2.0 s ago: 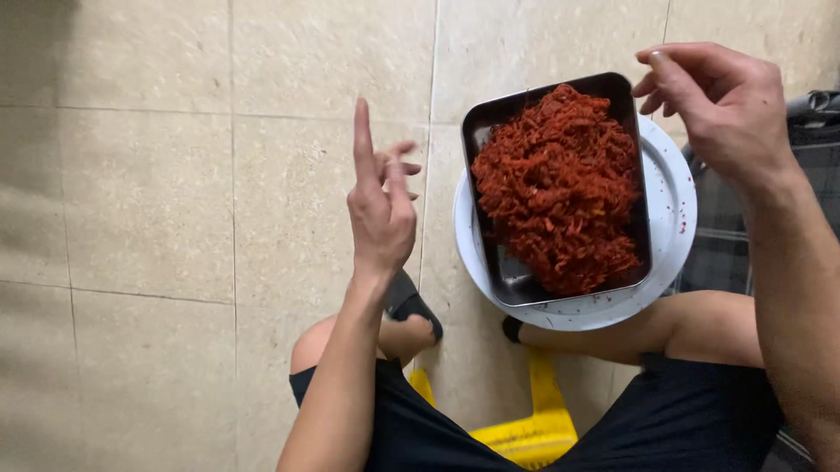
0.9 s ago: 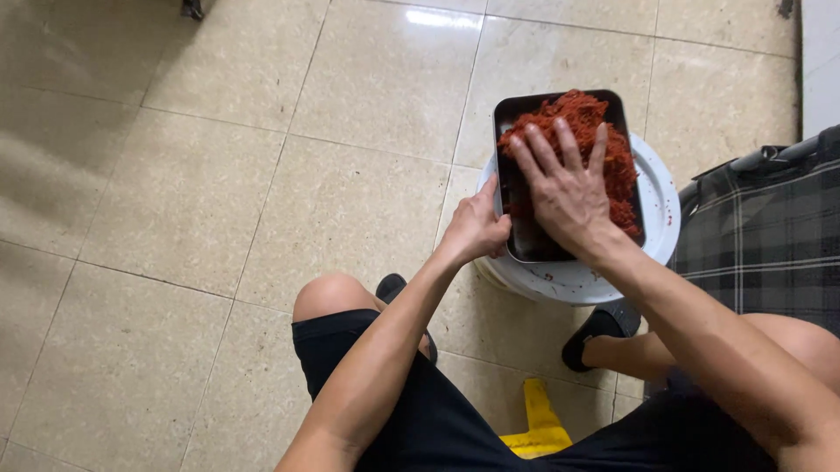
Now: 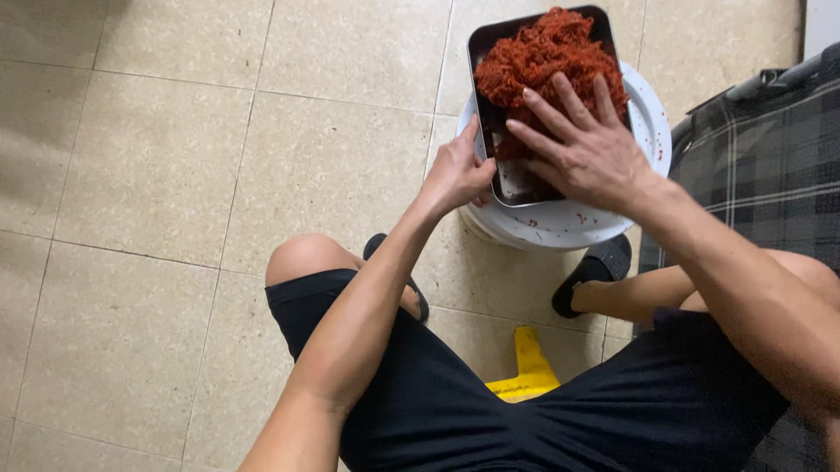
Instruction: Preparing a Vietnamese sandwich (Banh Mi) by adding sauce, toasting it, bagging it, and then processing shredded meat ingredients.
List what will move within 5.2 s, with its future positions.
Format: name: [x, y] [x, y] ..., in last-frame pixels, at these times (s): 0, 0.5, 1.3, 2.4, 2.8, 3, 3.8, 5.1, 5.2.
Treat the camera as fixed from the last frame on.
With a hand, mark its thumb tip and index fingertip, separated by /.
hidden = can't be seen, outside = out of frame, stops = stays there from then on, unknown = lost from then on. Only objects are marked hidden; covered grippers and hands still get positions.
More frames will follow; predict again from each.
small clump of red shredded meat: hidden hidden hidden [534, 141] [536, 142] [520, 141] [516, 132] [507, 139] [514, 139]
left hand: [489, 160]/[475, 110] [500, 160]/[484, 110] [486, 131]/[471, 121] [528, 123]/[543, 135] [525, 118]/[550, 136] [518, 117]/[541, 134] [533, 139]/[540, 130] [527, 142]/[530, 145] [530, 143]/[534, 148]
right hand: [527, 168]/[509, 122] [538, 162]/[519, 125] [518, 156]/[521, 157] [555, 127]/[547, 128] [549, 141]/[549, 137] [560, 128]/[554, 132] [579, 115]/[574, 119] [555, 155]/[553, 144] [557, 152]/[556, 142]

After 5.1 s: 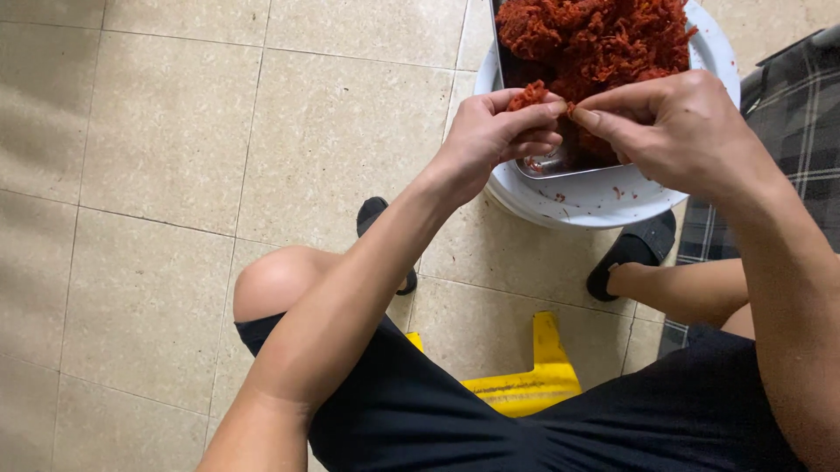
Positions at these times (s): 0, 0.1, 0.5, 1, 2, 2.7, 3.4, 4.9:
small clump of red shredded meat: [529, 101] [537, 101] [537, 105] [511, 91] [508, 94] [533, 103] [522, 93] [525, 100]
left hand: [553, 105]/[557, 108] [557, 105]/[562, 112] [564, 105]/[567, 115] [537, 90]/[539, 102] [529, 90]/[534, 105] [549, 114]/[557, 106] [529, 101]/[544, 93] [552, 99]/[556, 111]
right hand: [588, 120]/[587, 106] [590, 117]/[590, 103] [597, 112]/[597, 103] [573, 128]/[571, 122] [546, 146]/[544, 136] [583, 113]/[580, 100] [608, 96]/[605, 85] [577, 119]/[581, 109]

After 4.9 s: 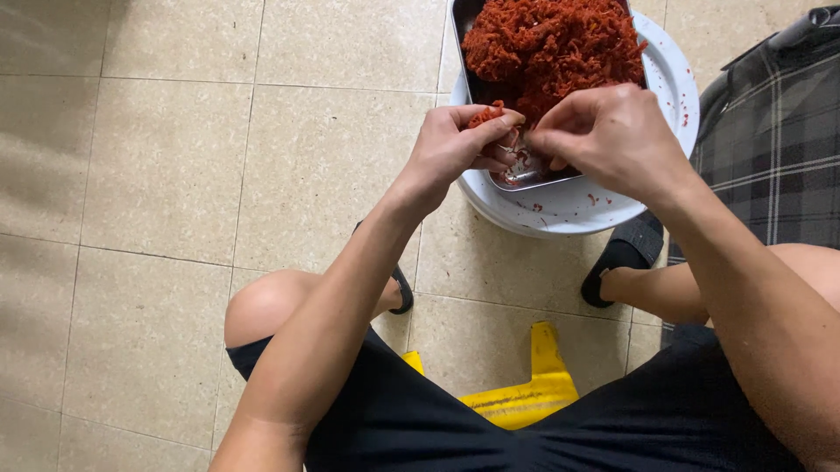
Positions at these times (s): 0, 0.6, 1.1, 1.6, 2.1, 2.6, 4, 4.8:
left hand: [512, 117]/[519, 127] [507, 105]/[521, 112] [495, 99]/[506, 105] [509, 107]/[521, 108] [522, 115]/[531, 125] [521, 114]/[531, 116] [527, 126]/[534, 126] [515, 115]/[520, 120]
right hand: [537, 134]/[541, 125] [554, 102]/[552, 115] [554, 112]/[561, 117] [535, 114]/[539, 120] [537, 97]/[535, 104] [533, 99]/[533, 106] [538, 104]/[539, 109] [529, 116]/[531, 119]

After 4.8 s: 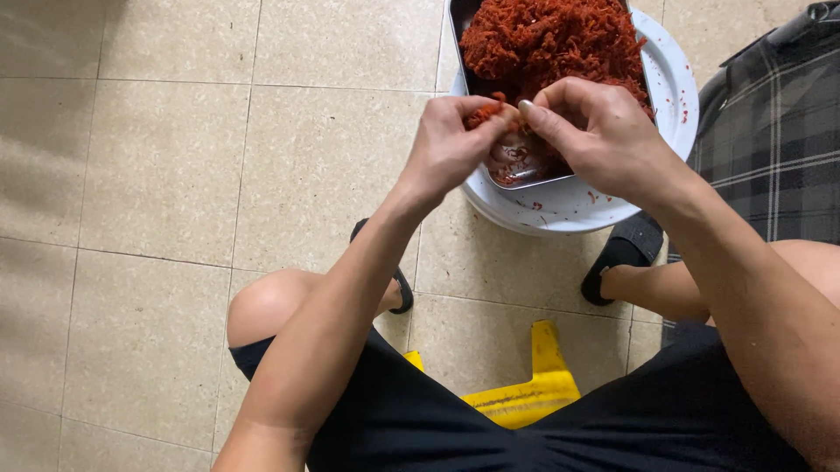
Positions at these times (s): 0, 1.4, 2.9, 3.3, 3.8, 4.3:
small clump of red shredded meat: [486, 115] [502, 118] [495, 121] [487, 115] [489, 121] [491, 138]
left hand: [516, 113]/[521, 118] [526, 114]/[537, 119] [525, 118]/[531, 128] [517, 112]/[523, 115] [518, 118]/[523, 136] [517, 143]/[513, 146]
right hand: [530, 114]/[532, 117] [545, 95]/[555, 101] [540, 106]/[546, 113] [543, 111]/[543, 116] [536, 119]/[533, 112] [543, 141]/[534, 125]

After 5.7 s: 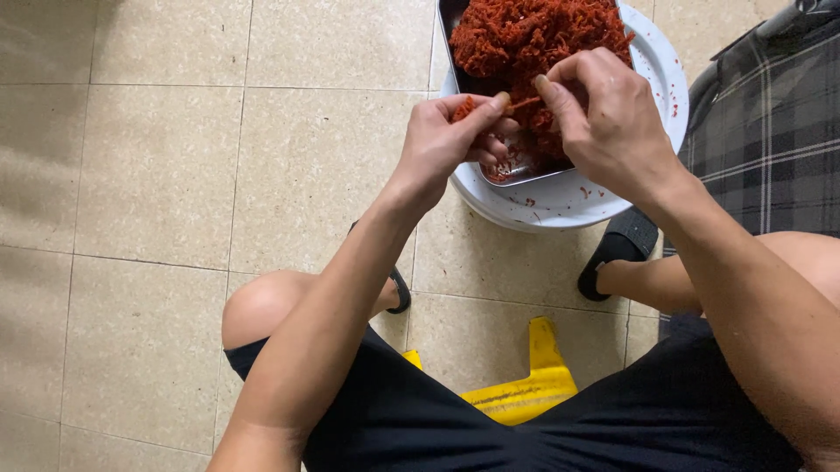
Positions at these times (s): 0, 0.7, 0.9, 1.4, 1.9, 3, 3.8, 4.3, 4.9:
small clump of red shredded meat: [467, 111] [477, 113] [476, 112] [475, 111] [474, 106] [472, 129] [476, 109] [476, 108] [468, 103]
left hand: [502, 101]/[509, 113] [507, 110]/[524, 108] [508, 108]/[525, 103] [510, 103]/[524, 100] [514, 100]/[524, 96] [500, 130]/[506, 130] [508, 96]/[527, 100] [510, 102]/[522, 97] [500, 94]/[513, 91]
right hand: [547, 86]/[554, 89] [540, 86]/[543, 84] [530, 85]/[537, 86] [530, 93]/[533, 88] [530, 87]/[530, 92] [539, 117]/[533, 112] [540, 87]/[538, 91] [547, 80]/[547, 80] [540, 87]/[542, 83]

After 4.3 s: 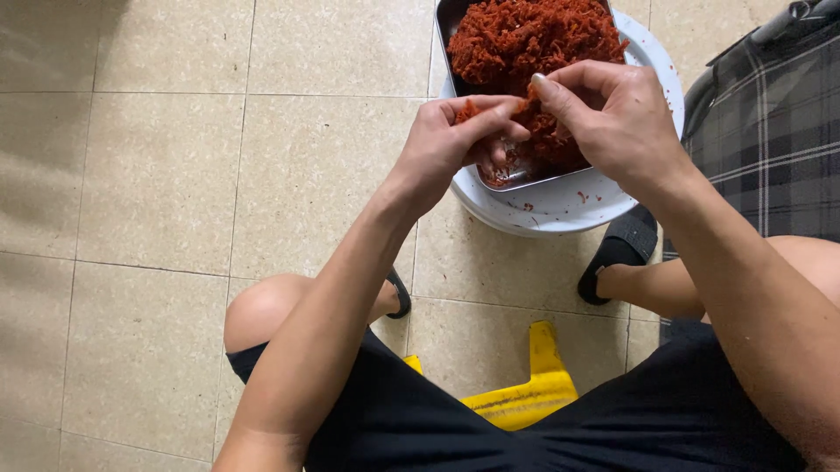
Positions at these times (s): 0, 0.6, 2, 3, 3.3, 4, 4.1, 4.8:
small clump of red shredded meat: [471, 115] [464, 110] [456, 118] [481, 135] stops
left hand: [505, 109]/[517, 104] [495, 101]/[508, 98] [484, 110]/[492, 113] [492, 92]/[516, 124] [490, 89]/[527, 121] [492, 100]/[527, 100] [485, 102]/[522, 109] [501, 99]/[525, 112]
right hand: [540, 88]/[541, 87] [533, 94]/[536, 90] [538, 95]/[538, 85] [513, 120]/[509, 110] [521, 112]/[518, 111] [534, 92]/[533, 95] [525, 101]/[529, 97] [559, 65]/[561, 75]

